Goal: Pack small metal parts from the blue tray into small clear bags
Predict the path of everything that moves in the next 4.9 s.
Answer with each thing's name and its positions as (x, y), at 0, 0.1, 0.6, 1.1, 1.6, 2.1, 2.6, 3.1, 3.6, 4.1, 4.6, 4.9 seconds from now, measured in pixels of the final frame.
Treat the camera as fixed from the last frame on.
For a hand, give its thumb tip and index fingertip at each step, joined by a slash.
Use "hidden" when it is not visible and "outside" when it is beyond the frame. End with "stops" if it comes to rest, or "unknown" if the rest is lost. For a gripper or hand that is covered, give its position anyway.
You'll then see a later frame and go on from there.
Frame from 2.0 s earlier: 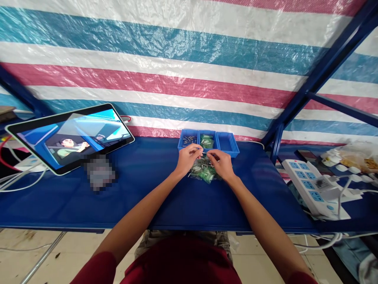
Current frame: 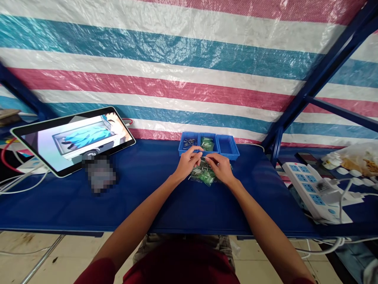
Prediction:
small clear bag with green tint: hidden hidden hidden hidden hidden hidden hidden hidden hidden (198, 163) (205, 159) (205, 157)
left hand: (203, 154)/(204, 152) (205, 155)/(204, 151) (204, 155)/(204, 154) (204, 156)/(203, 154) (205, 156)/(203, 155) (201, 152)/(202, 151) (199, 157)/(202, 155) (202, 181)/(202, 169) (199, 170)/(199, 173) (200, 158)/(202, 159) (206, 154)/(205, 151) (203, 154)/(201, 149)
right hand: (207, 158)/(204, 160) (208, 157)/(205, 160) (208, 156)/(207, 164) (213, 152)/(209, 157) (205, 159)/(204, 161) (209, 155)/(208, 162) (212, 154)/(210, 158) (210, 157)/(208, 158) (210, 157)/(208, 159) (209, 155)/(206, 158) (210, 155)/(209, 159) (212, 156)/(207, 149)

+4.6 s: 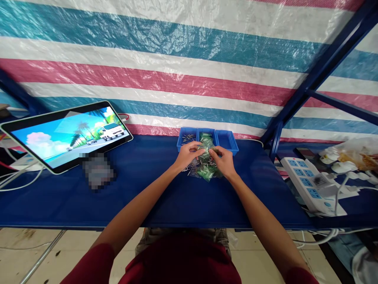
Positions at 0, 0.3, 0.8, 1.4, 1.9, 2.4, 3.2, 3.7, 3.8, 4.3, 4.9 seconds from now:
small clear bag with green tint: (204, 155) (204, 153) (206, 153) (203, 158) (219, 167) hidden hidden hidden hidden hidden hidden
bunch of small metal parts: hidden hidden hidden hidden hidden (213, 150) (206, 152) (205, 154) (206, 153) stops
left hand: (205, 150)/(204, 147) (202, 149)/(200, 145) (202, 150)/(200, 144) (203, 154)/(198, 158) (184, 138)/(186, 143) (197, 159)/(196, 154) (198, 157)/(200, 159) (199, 149)/(200, 149) (201, 151)/(201, 150) (203, 151)/(203, 153) (206, 157)/(203, 150)
right hand: (209, 151)/(209, 155) (211, 152)/(206, 145) (215, 149)/(211, 142) (206, 156)/(211, 161) (214, 147)/(214, 146) (212, 151)/(210, 151) (206, 155)/(204, 154) (204, 155)/(204, 156) (206, 153)/(205, 156) (206, 153)/(206, 161) (208, 152)/(207, 156)

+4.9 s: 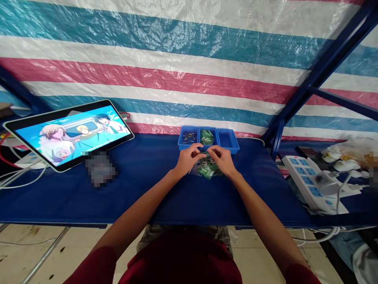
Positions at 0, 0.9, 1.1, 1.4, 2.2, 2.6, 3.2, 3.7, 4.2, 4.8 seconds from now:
left hand: (207, 155)/(203, 149) (198, 152)/(198, 150) (204, 158)/(200, 157) (201, 160)/(198, 161) (204, 153)/(205, 154) (203, 150)/(204, 150) (204, 149)/(203, 153) (204, 150)/(207, 148) (203, 149)/(202, 147) (202, 147)/(202, 147)

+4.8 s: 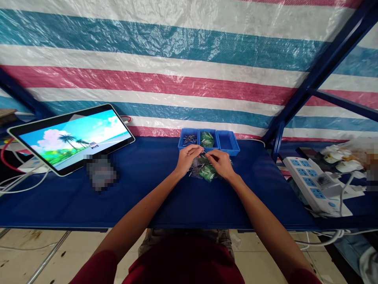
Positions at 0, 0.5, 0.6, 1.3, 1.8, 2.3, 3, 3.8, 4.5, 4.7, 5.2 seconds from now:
small clear plastic bag: hidden hidden hidden hidden (198, 161) (198, 161) (204, 154) (204, 157) (224, 145) (225, 141) (225, 141)
left hand: (202, 149)/(203, 150) (204, 152)/(203, 150) (204, 152)/(202, 150) (203, 150)/(204, 149) (198, 153)/(198, 151) (194, 159)/(195, 160) (202, 149)/(202, 150) (203, 150)/(200, 155) (198, 155)/(196, 157) (203, 163)/(199, 163) (200, 161)/(200, 162)
right hand: (206, 154)/(205, 158) (209, 152)/(207, 154) (206, 155)/(204, 155) (208, 153)/(206, 157) (208, 153)/(206, 156) (208, 153)/(206, 157) (212, 152)/(205, 147) (209, 157)/(202, 151) (219, 146)/(219, 143) (215, 152)/(214, 154) (209, 155)/(206, 153)

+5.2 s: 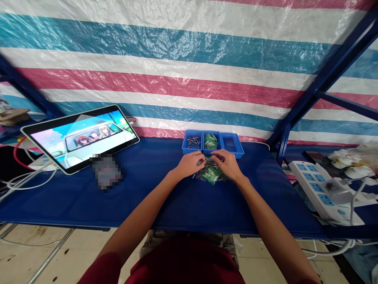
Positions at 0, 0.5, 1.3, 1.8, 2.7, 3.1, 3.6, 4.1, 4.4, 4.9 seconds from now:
left hand: (203, 162)/(204, 164) (204, 153)/(202, 160) (206, 153)/(207, 153) (206, 155)/(207, 150) (197, 167)/(194, 163) (189, 167)/(190, 167) (201, 156)/(201, 157) (207, 151)/(205, 152) (199, 145)/(196, 148) (207, 151)/(208, 147)
right hand: (213, 156)/(210, 155) (212, 157)/(210, 161) (210, 156)/(210, 163) (210, 158)/(206, 157) (211, 155)/(212, 163) (210, 157)/(212, 164) (208, 159)/(206, 157) (212, 154)/(212, 164) (216, 151)/(214, 160) (215, 152)/(213, 158)

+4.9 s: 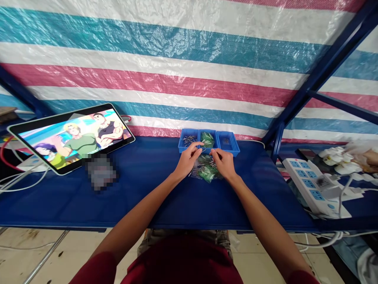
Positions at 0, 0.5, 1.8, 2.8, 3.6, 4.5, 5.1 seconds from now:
left hand: (203, 150)/(204, 146) (205, 152)/(205, 150) (206, 153)/(205, 154) (187, 166)/(185, 167) (187, 162)/(188, 163) (206, 154)/(205, 154) (204, 153)/(204, 151)

